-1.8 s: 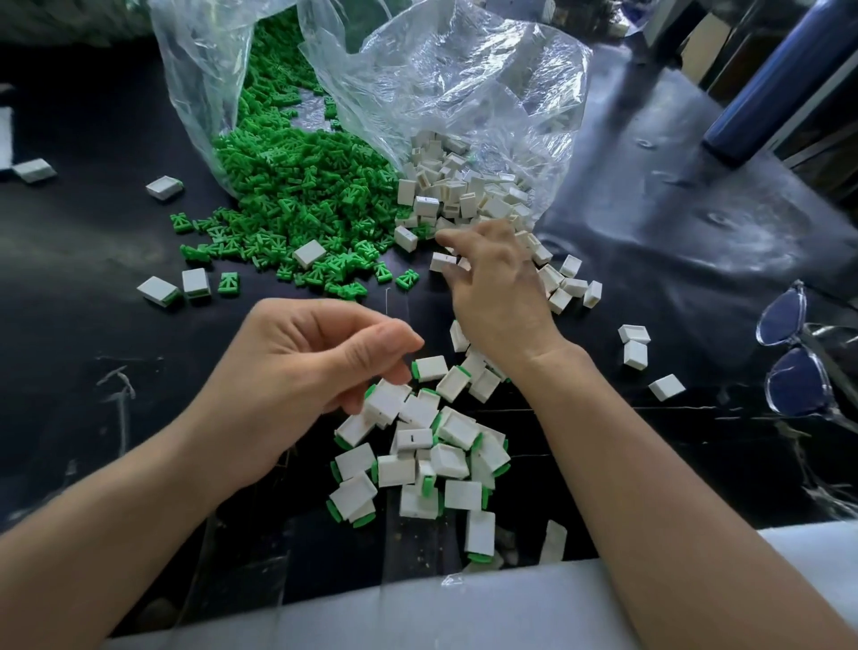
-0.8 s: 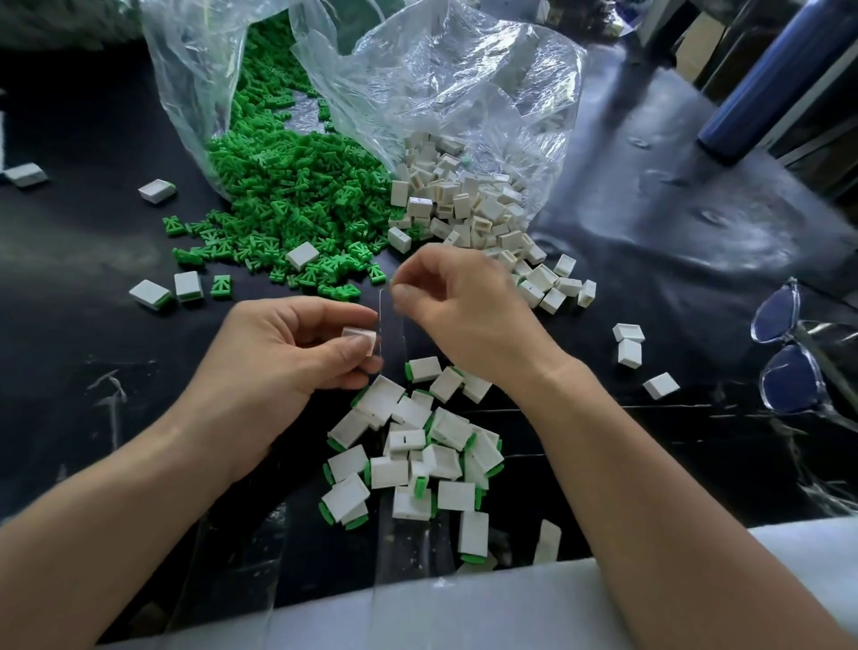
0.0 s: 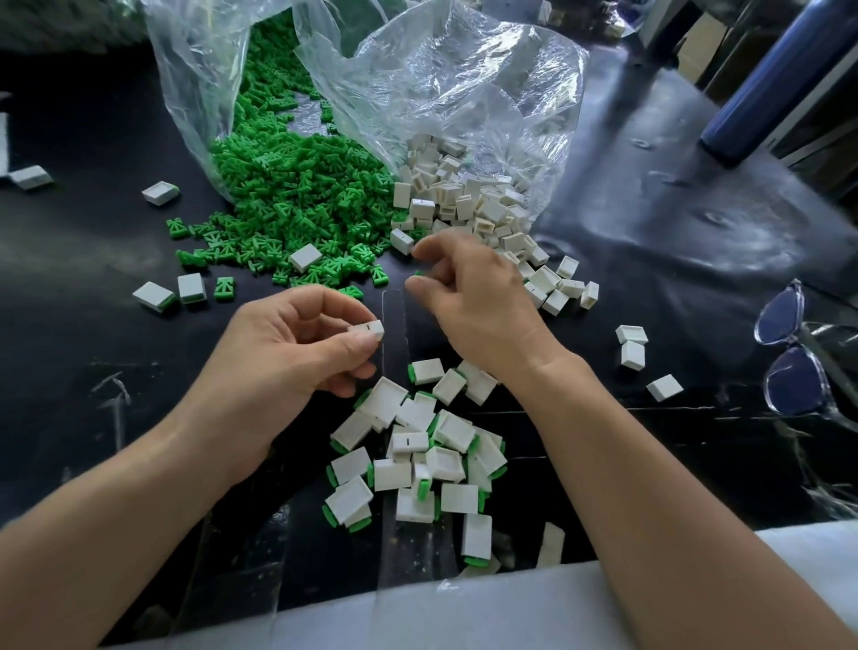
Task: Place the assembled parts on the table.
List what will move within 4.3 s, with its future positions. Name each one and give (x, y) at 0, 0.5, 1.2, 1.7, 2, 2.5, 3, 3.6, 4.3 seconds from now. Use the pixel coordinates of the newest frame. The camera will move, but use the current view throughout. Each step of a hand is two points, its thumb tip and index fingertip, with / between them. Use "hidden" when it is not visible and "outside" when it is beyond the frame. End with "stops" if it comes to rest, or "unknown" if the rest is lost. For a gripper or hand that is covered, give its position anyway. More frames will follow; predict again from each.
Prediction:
white plastic housing: (369, 330) (364, 319) (354, 313) (351, 314) (351, 314) (353, 331) (354, 306) (360, 299) (352, 300)
green plastic clip: (393, 288) (380, 297) (383, 288) (368, 313) (368, 313) (365, 328) (367, 315) (369, 296) (354, 292)
left hand: (385, 340)/(383, 330) (367, 305)/(360, 303) (368, 327)/(367, 304) (373, 324)/(375, 304) (373, 325)/(375, 309) (374, 344)/(376, 333) (378, 322)/(386, 308) (370, 318)/(390, 296) (367, 311)/(397, 292)
right hand: (400, 271)/(403, 255) (359, 301)/(367, 300) (384, 287)/(382, 284) (368, 308)/(372, 309) (367, 303)/(372, 320) (365, 323)/(380, 337) (356, 297)/(375, 325) (357, 252)/(331, 352) (348, 269)/(342, 337)

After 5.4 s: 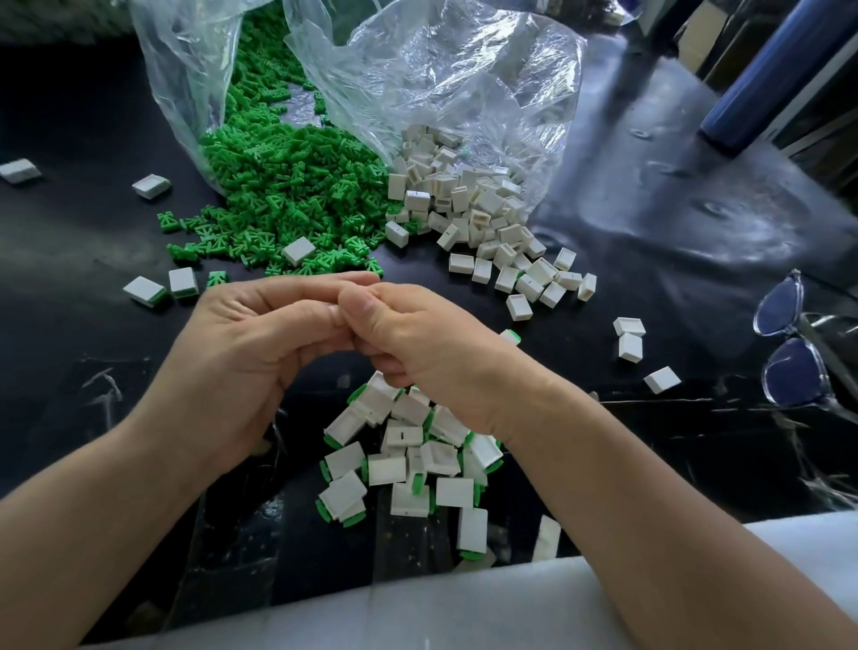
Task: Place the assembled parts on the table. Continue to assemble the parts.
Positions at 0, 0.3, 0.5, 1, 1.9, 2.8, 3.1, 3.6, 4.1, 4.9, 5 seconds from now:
white plastic housing: (335, 312) (357, 330) (372, 341) (411, 372) (447, 454) stops
white plastic housing: (461, 264) (461, 264) (461, 264) (461, 264) (461, 264) (342, 308) (345, 312) (345, 303) (350, 307) (353, 318) (353, 319)
green plastic clip: (374, 267) (374, 267) (374, 267) (374, 267) (374, 267) (374, 267) (400, 292) (387, 283) (364, 295) (363, 319) (362, 320)
left hand: (357, 334)/(384, 298) (355, 338)/(383, 299) (357, 334)/(381, 306) (426, 418)/(435, 354) (403, 362)/(427, 344) (348, 314)/(354, 301) (358, 321)/(365, 294) (353, 316)/(349, 299) (360, 316)/(360, 306) (365, 331)/(379, 335) (367, 334)/(378, 338)
right hand: (328, 291)/(347, 331) (324, 291)/(338, 327) (324, 287)/(339, 340) (416, 246)/(421, 227) (444, 266)/(422, 233) (368, 287)/(360, 239) (391, 292)/(374, 280) (382, 252)/(374, 272) (370, 277)/(354, 279) (361, 293)/(385, 322) (358, 297)/(385, 321)

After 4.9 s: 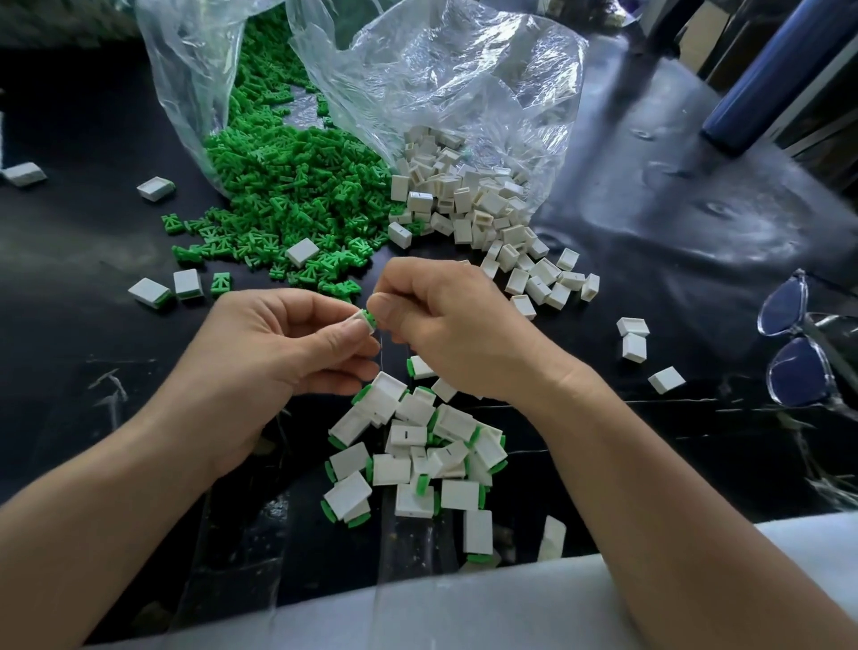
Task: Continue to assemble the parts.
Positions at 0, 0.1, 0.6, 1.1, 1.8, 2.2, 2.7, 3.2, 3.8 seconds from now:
white plastic housing: (358, 319) (358, 320) (339, 290) (342, 297) (345, 307) (360, 286) hidden hidden hidden
green plastic clip: (369, 319) (368, 320) (350, 289) (388, 365) (352, 305) (369, 279) (359, 298) (352, 302) (353, 294)
left hand: (369, 331)/(384, 336) (371, 334)/(382, 338) (348, 304)/(365, 306) (390, 385)/(395, 388) (355, 318)/(363, 317) (372, 302)/(380, 282) (385, 315)/(397, 295) (385, 318)/(391, 295) (378, 312)/(389, 291)
right hand: (365, 294)/(389, 322) (362, 297)/(389, 322) (354, 275)/(366, 309) (373, 343)/(411, 377) (353, 291)/(384, 321) (365, 235)/(339, 336) (341, 257)/(337, 333) (338, 267)/(356, 338) (343, 258)/(285, 326)

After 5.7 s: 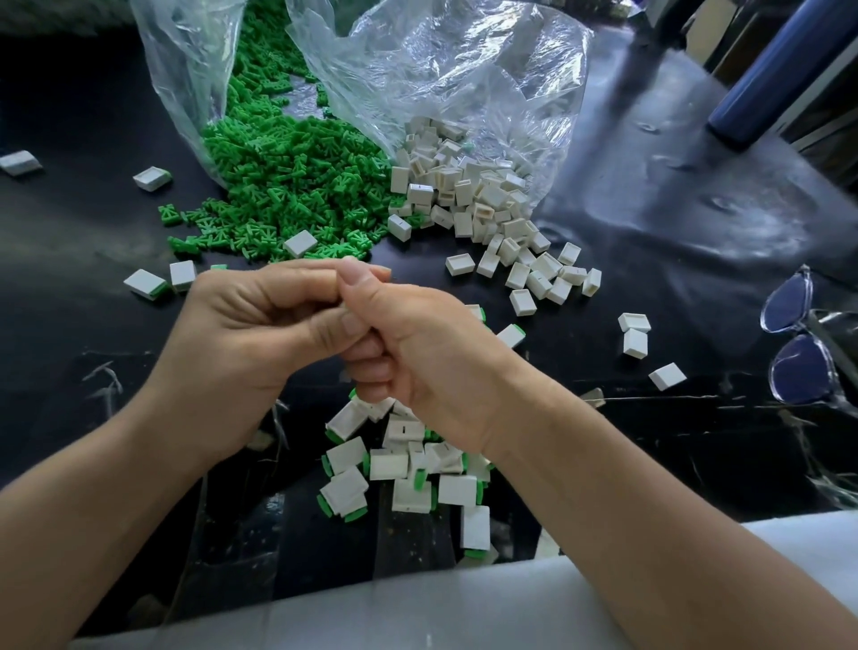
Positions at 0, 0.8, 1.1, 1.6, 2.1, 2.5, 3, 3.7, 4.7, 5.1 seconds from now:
white plastic housing: hidden (352, 309) hidden hidden hidden hidden hidden (414, 403) stops
left hand: (374, 307)/(393, 277) (341, 298)/(375, 275) (349, 287)/(372, 272) (337, 298)/(370, 283) (337, 295)/(377, 283) (334, 295)/(376, 283) (336, 295)/(379, 284) (412, 350)/(422, 347) (365, 219)/(349, 164) (376, 249)/(388, 218)
right hand: (329, 268)/(343, 349) (337, 279)/(337, 328) (331, 274)/(329, 336) (325, 278)/(332, 328) (324, 285)/(323, 333) (322, 286)/(332, 336) (323, 276)/(334, 334) (419, 239)/(431, 221) (433, 250)/(434, 194) (427, 278)/(412, 251)

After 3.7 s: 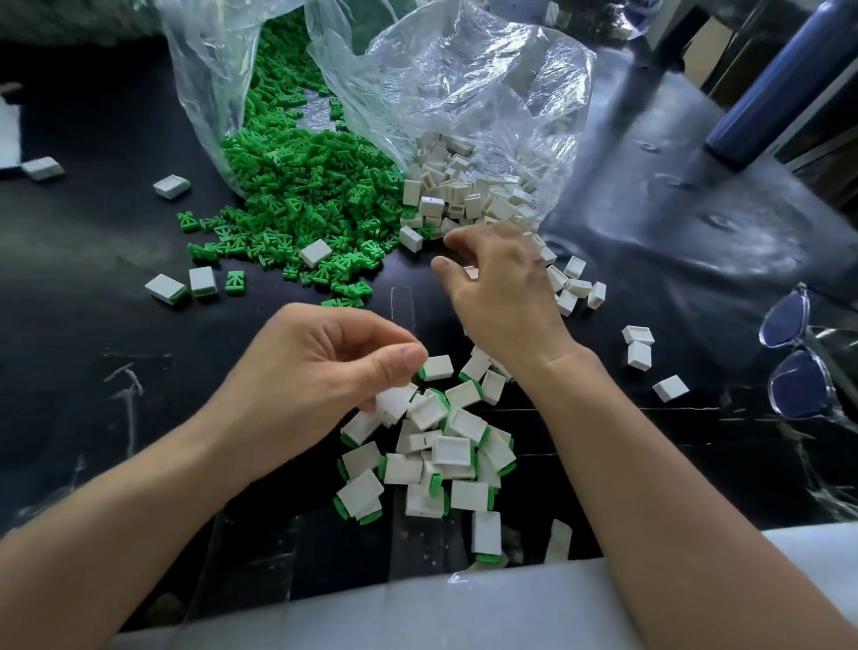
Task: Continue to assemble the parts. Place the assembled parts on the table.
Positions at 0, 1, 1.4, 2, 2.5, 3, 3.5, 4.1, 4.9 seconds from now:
white plastic housing: hidden hidden (442, 272) (429, 266) (367, 275) (380, 284) (384, 290) (387, 297) (380, 315)
green plastic clip: hidden hidden hidden hidden hidden hidden hidden (400, 289) (388, 316)
left hand: (432, 358)/(439, 356) (378, 230)/(364, 177) (389, 259)/(401, 230) (380, 282)/(381, 245) (373, 277)/(383, 262) (387, 294)/(395, 275) (389, 296)/(393, 286) (397, 301)/(401, 291) (386, 329)/(390, 327)
right hand: (432, 251)/(443, 233) (444, 261)/(445, 207) (438, 289)/(424, 263) (418, 274)/(421, 241) (452, 260)/(441, 258) (419, 301)/(420, 286) (406, 268)/(412, 262) (399, 286)/(382, 272) (385, 314)/(390, 326)

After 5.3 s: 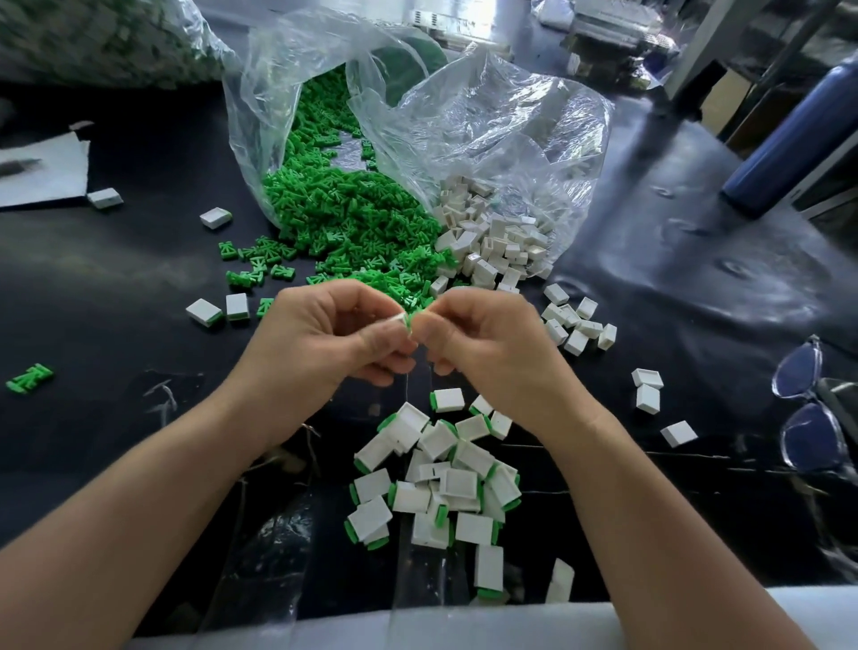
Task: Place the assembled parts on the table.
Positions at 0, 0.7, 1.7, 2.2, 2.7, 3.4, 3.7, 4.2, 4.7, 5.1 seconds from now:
white plastic housing: (399, 319) hidden (405, 341) hidden hidden (404, 339) (416, 355) (454, 466) stops
green plastic clip: (408, 322) (408, 325) (405, 327) hidden hidden (410, 323) (428, 336) (475, 467) stops
white plastic housing: hidden hidden hidden hidden hidden (462, 298) (462, 298) (462, 298) (449, 303) (390, 331)
left hand: (410, 335)/(410, 324) (421, 344)/(439, 329) (401, 340)/(434, 323) (426, 358)/(430, 337) (399, 344)/(425, 337) (404, 335)/(430, 328) (421, 350)/(435, 339) (446, 357)/(451, 377) (406, 333)/(411, 309) (406, 338)/(415, 311)
right hand: (401, 314)/(411, 345) (408, 291)/(335, 344) (400, 303)/(382, 364) (391, 311)/(399, 364) (388, 319)/(357, 338) (409, 282)/(379, 367) (480, 257)/(472, 306) (463, 302)/(467, 284) (453, 292)/(437, 281) (423, 302)/(421, 297)

